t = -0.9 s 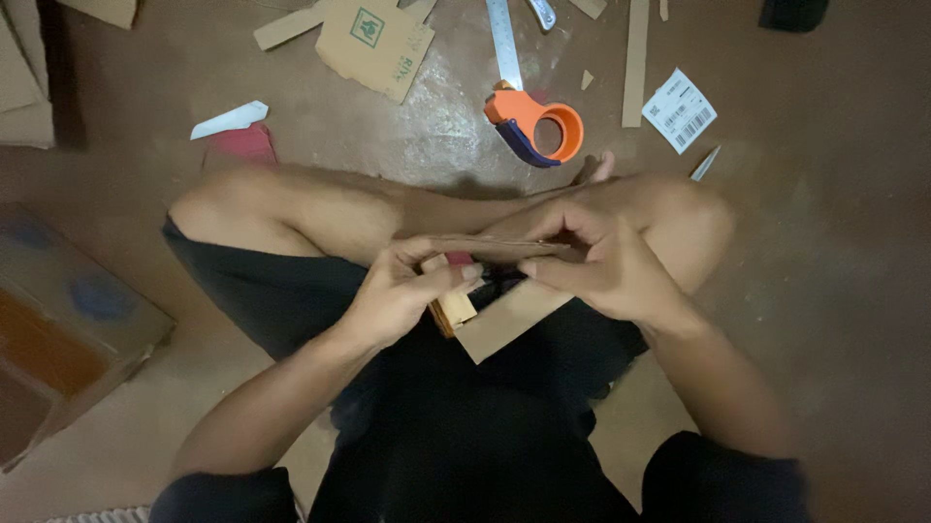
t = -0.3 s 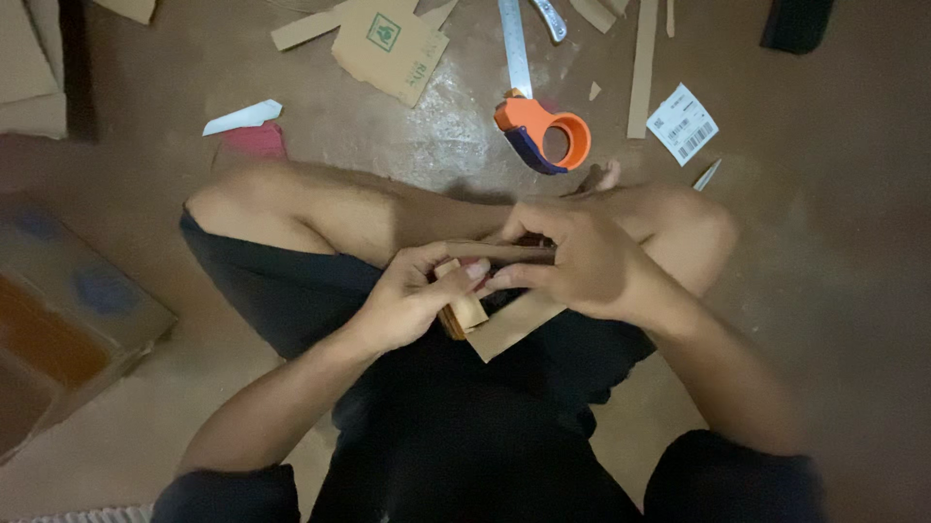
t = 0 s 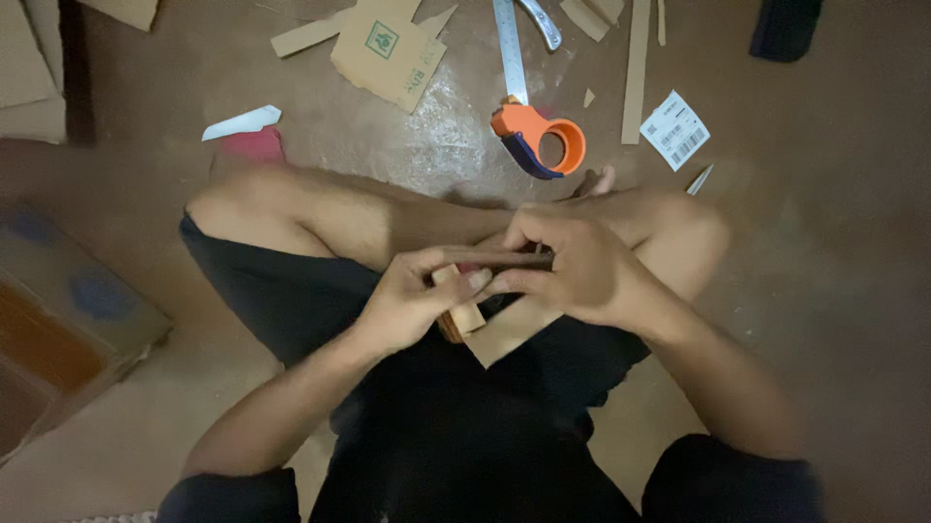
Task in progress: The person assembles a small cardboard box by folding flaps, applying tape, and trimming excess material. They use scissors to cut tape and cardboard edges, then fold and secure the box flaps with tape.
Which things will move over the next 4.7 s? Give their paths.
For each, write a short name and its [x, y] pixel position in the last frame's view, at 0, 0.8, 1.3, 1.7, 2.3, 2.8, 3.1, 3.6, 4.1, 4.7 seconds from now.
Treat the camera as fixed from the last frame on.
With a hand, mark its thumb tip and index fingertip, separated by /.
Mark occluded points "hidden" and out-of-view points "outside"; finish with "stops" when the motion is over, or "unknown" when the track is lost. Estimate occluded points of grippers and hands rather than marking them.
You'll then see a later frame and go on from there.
small cardboard box with pink panel: [495, 301] [499, 314] [498, 320] [498, 324] [498, 346] [487, 340] [484, 361] [484, 370] [467, 404] [422, 275]
left hand: [471, 285]/[486, 264] [470, 296]/[492, 281] [460, 295]/[486, 278] [461, 300]/[480, 281] [463, 368]/[494, 307] [459, 373]/[473, 310] [463, 346]/[461, 324] [483, 358]/[554, 325] [475, 391]/[520, 345] [400, 257]/[400, 196]
right hand: [498, 289]/[512, 262] [496, 298]/[498, 273] [495, 306]/[498, 281] [508, 309]/[504, 287] [525, 342]/[505, 318] [539, 395]/[502, 331] [530, 366]/[522, 354] [448, 356]/[466, 304] [433, 396]/[431, 337] [597, 246]/[602, 199]

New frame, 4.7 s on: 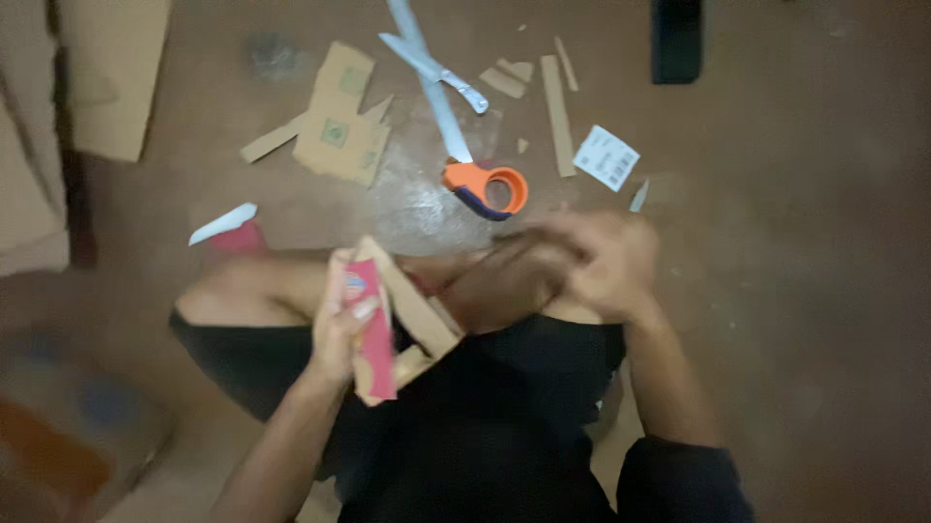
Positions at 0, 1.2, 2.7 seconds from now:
small cardboard box with pink panel: [396, 320] [519, 349] [517, 320]
yellow-handled scissors: [640, 198] [640, 198] [600, 374]
left hand: [372, 307]/[365, 254] [493, 342]/[472, 298] [493, 308]/[474, 263]
right hand: [543, 262]/[537, 221] [631, 219]/[651, 215] [595, 424]/[608, 386]

